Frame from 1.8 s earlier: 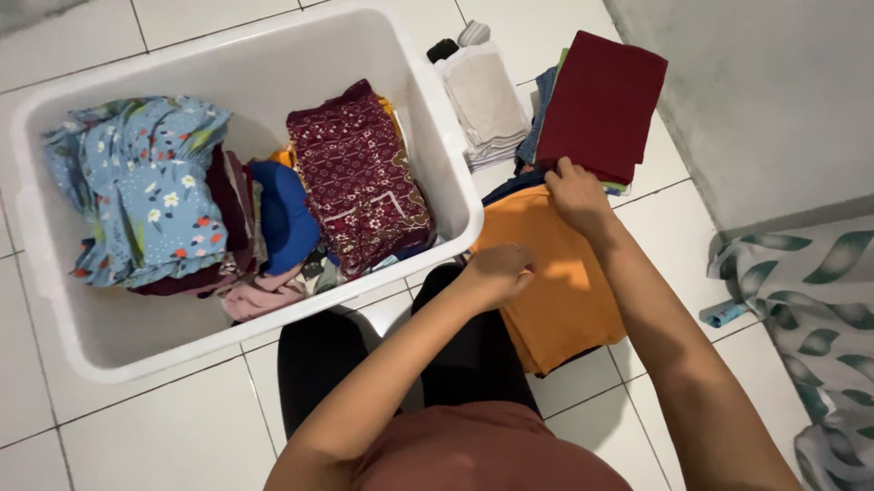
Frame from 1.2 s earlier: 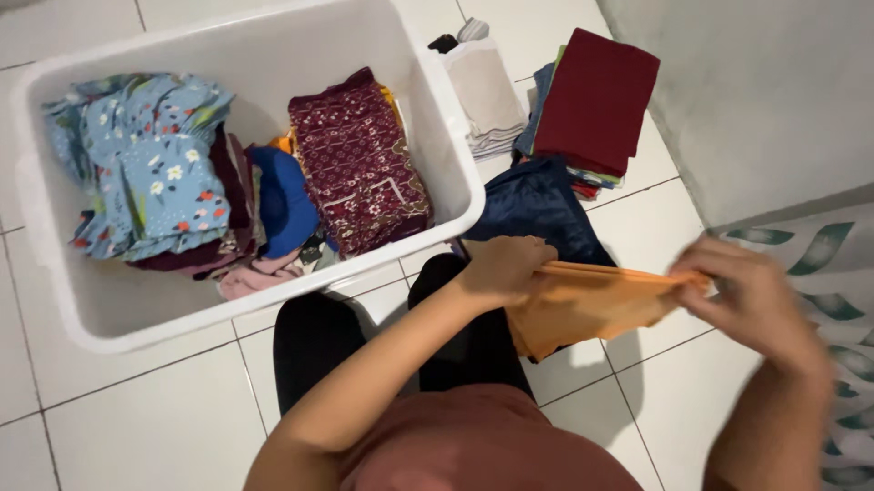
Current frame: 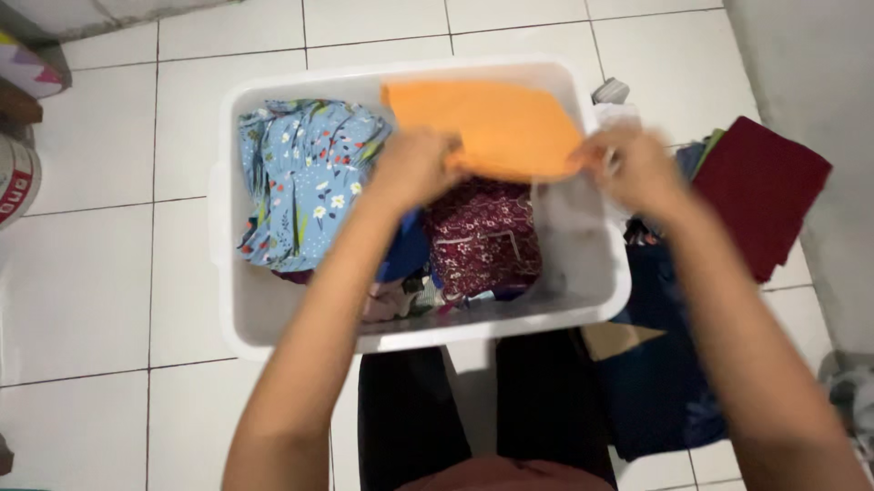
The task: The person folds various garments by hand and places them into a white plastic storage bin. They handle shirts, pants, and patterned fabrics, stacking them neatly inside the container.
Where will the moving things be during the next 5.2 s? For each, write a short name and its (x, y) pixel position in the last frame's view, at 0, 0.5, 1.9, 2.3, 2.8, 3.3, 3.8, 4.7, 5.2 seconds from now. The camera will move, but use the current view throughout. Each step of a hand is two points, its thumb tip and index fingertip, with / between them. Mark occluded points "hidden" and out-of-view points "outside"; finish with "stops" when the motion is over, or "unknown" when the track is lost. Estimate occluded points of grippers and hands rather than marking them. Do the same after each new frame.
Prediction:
orange garment: (485, 127) (468, 189) (479, 230) (472, 223) (452, 183) stops
navy satin shorts with beige patch: (655, 361) (655, 361) (655, 361) (655, 361) (655, 361) (659, 334) (656, 328) (680, 237) (565, 184)
left hand: (459, 172)/(450, 154) (450, 256)/(453, 255) (500, 218)/(490, 174) (493, 218)/(482, 174) (602, 224)/(615, 202) (594, 339)/(619, 329) (616, 323)/(621, 322) (660, 114)/(681, 92) (523, 64)/(544, 62)
right hand: (589, 172)/(581, 167) (528, 217)/(527, 214) (488, 174)/(485, 142) (484, 171)/(484, 154) (673, 303)/(686, 287) (607, 401)/(630, 364) (643, 400)/(645, 375) (805, 282)/(783, 246) (611, 174)/(599, 154)

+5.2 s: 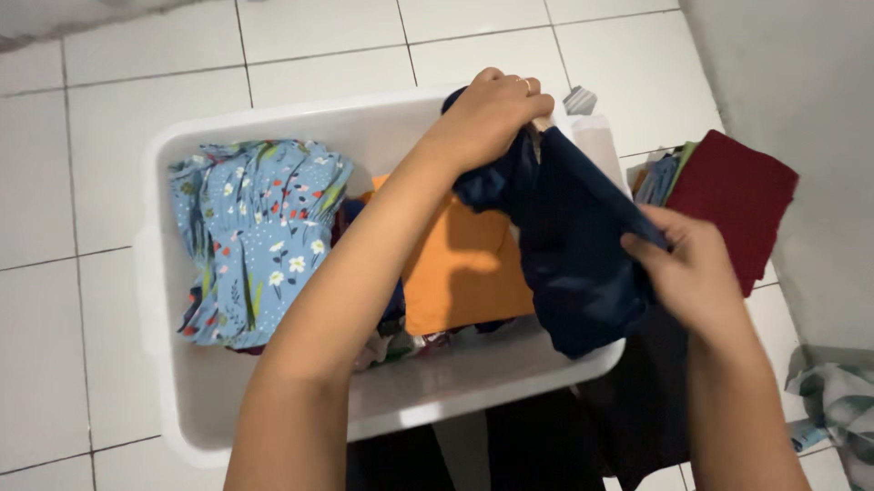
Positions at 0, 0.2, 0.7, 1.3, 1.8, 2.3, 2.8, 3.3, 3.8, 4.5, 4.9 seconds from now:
navy satin shorts with beige patch: (567, 232) (533, 196) (467, 246) (464, 221) (468, 254) (468, 258) (469, 275) (467, 250) (456, 234) (436, 235) (436, 235)
black folded pants: (642, 396) (642, 396) (642, 396) (642, 396) (642, 396) (642, 396) (642, 396) (642, 396) (642, 396) (635, 385) (698, 399)
left hand: (522, 112)/(546, 111) (499, 129)/(508, 122) (462, 219)/(472, 210) (456, 236)/(451, 235) (429, 182)/(406, 165) (432, 228)/(414, 207) (470, 255)/(443, 230) (475, 265)/(453, 234) (504, 321)/(486, 285) (523, 299)/(519, 302) (586, 321)/(583, 313)
right hand: (624, 240)/(610, 215) (553, 261)/(549, 226) (518, 353)/(504, 344) (673, 409)/(669, 406) (475, 189)/(509, 180) (483, 217)/(496, 189) (460, 242)/(463, 209) (458, 226)/(458, 186) (676, 441)/(677, 421) (591, 417)/(610, 379) (754, 411)/(735, 384)

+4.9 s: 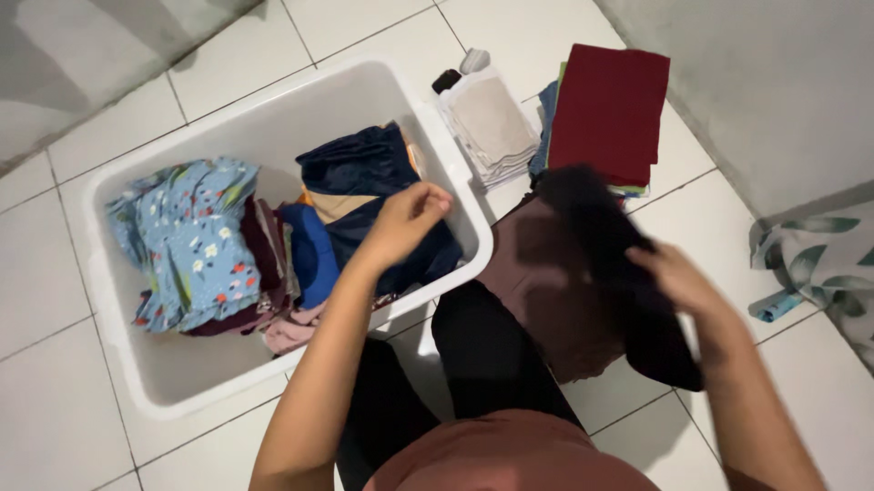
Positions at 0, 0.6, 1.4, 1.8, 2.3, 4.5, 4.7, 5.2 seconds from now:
black folded pants: (621, 273) (463, 176) (368, 215) (368, 214) (383, 119) stops
mauve-brown garment: (546, 293) (546, 293) (546, 293) (546, 293) (546, 293) (264, 198) (269, 215) (368, 211)
left hand: (443, 207)/(445, 204) (338, 201)/(374, 187) (342, 229)/(313, 220) (333, 224)/(322, 216) (340, 201)/(319, 180) (127, 104)/(127, 92) (191, 117)/(206, 105) (384, 151)/(386, 149)
right hand: (631, 251)/(619, 238) (478, 85)/(461, 104) (395, 174)/(401, 155) (403, 180)/(406, 172) (402, 170)/(400, 160) (282, 237)/(301, 231) (298, 256)/(313, 255) (429, 219)/(432, 216)

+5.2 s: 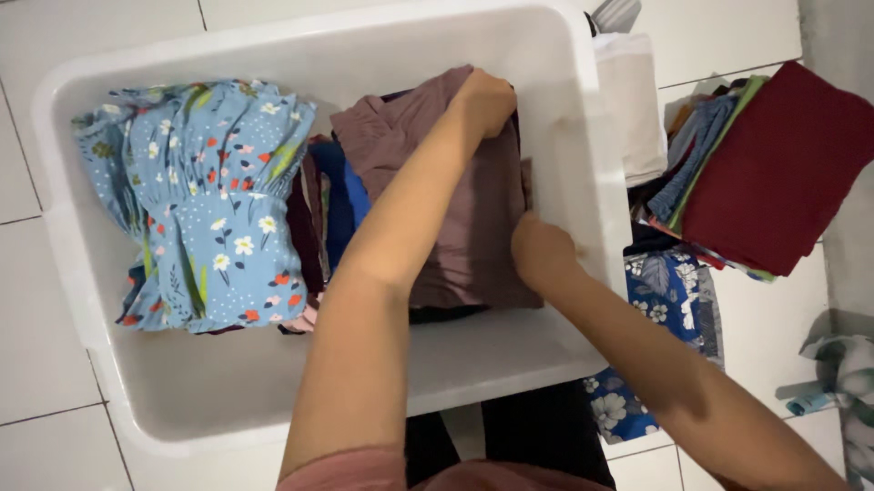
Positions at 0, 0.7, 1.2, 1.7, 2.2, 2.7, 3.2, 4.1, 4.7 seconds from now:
mauve-brown garment: (451, 198) (359, 109) stops
blue garment with white flowers: (662, 334) (662, 334) (665, 330) (666, 324) (687, 347) outside (420, 213) (447, 188) (457, 167)
left hand: (491, 118)/(493, 116) (601, 260)/(630, 255) (598, 360)/(623, 350) (608, 341)/(621, 330) (655, 353)/(671, 349) (793, 382)/outside (370, 5)/outside (490, 122)/(511, 91) (555, 276)/(569, 232)
right hand: (527, 237)/(530, 232) (677, 375)/(687, 371) (617, 398)/(628, 377) (657, 391)/(657, 386) (682, 438)/(686, 419) outside (535, 309)/(537, 282) (516, 193)/(516, 182) (602, 380)/(642, 349)

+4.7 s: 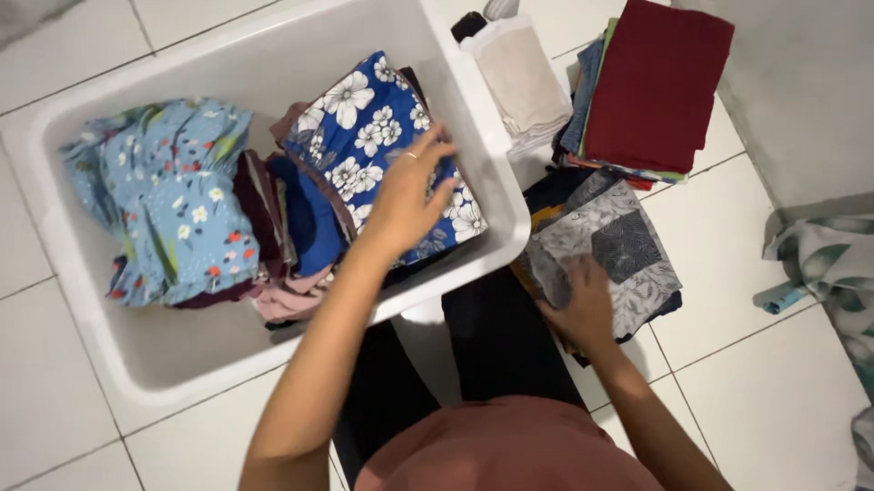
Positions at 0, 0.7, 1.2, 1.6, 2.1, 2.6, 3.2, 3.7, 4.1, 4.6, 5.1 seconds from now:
mauve-brown garment: (289, 125) (289, 125) (289, 125) (289, 125) (289, 125) (289, 125) (409, 109) (473, 153) (750, 274) (791, 364) (660, 372)
blue garment with white flowers: (382, 157) (382, 157) (382, 157) (382, 157) (382, 157) (398, 167) (389, 167) (370, 196) (325, 153) (348, 124) (428, 144)
gray patterned garment with pocket: (608, 256) (629, 262) (615, 265) (628, 259) (602, 249) stops
left hand: (452, 184)/(451, 149) (499, 300)/(503, 276) (496, 308)/(503, 287) (465, 307)/(469, 288) (427, 181)/(428, 173) (447, 135)/(430, 139) (378, 138)/(381, 139) (327, 129)/(344, 130) (289, 127)/(308, 124) (355, 123)/(370, 119) (388, 156)/(403, 151)
right hand: (548, 295)/(567, 256) (584, 278)/(589, 252) (567, 291)/(574, 257) (604, 278)/(598, 254) (479, 157)/(470, 152) (449, 128)/(453, 133) (428, 165)/(435, 152) (527, 118)/(509, 121) outside/(863, 269) outside/(869, 399) (687, 375)/(689, 355)

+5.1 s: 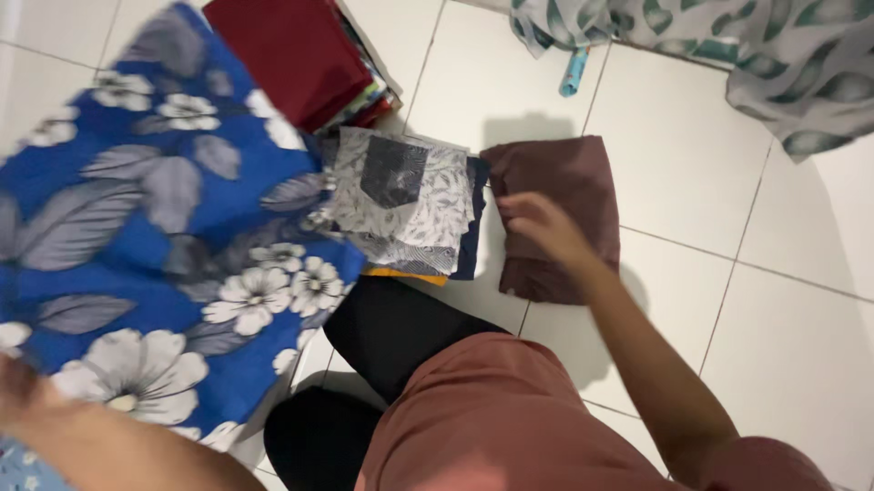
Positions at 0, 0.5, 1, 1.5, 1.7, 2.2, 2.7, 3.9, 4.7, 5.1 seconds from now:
blue garment with white flowers: (171, 245) (110, 339) (43, 280) (201, 274) (197, 274) (167, 274) stops
gray patterned garment with pocket: (403, 198) (403, 198) (403, 198) (403, 198) (403, 198) (403, 198) (379, 177) (124, 303) (200, 291) (217, 295)
left hand: (14, 361)/(31, 340) outside outside (216, 344)/(208, 344) (200, 330)/(159, 339) (147, 318)/(137, 307) (147, 354)/(139, 343) (118, 335)/(122, 331) (212, 295)/(144, 281) (223, 296)/(154, 285)
right hand: (517, 228)/(511, 208) (110, 350)/(92, 300) outside (170, 273)/(153, 250) (152, 260)/(140, 254) (343, 234)/(326, 194) (344, 218)/(347, 198) (103, 250)/(89, 211) (196, 286)/(160, 259) (213, 290)/(180, 263)

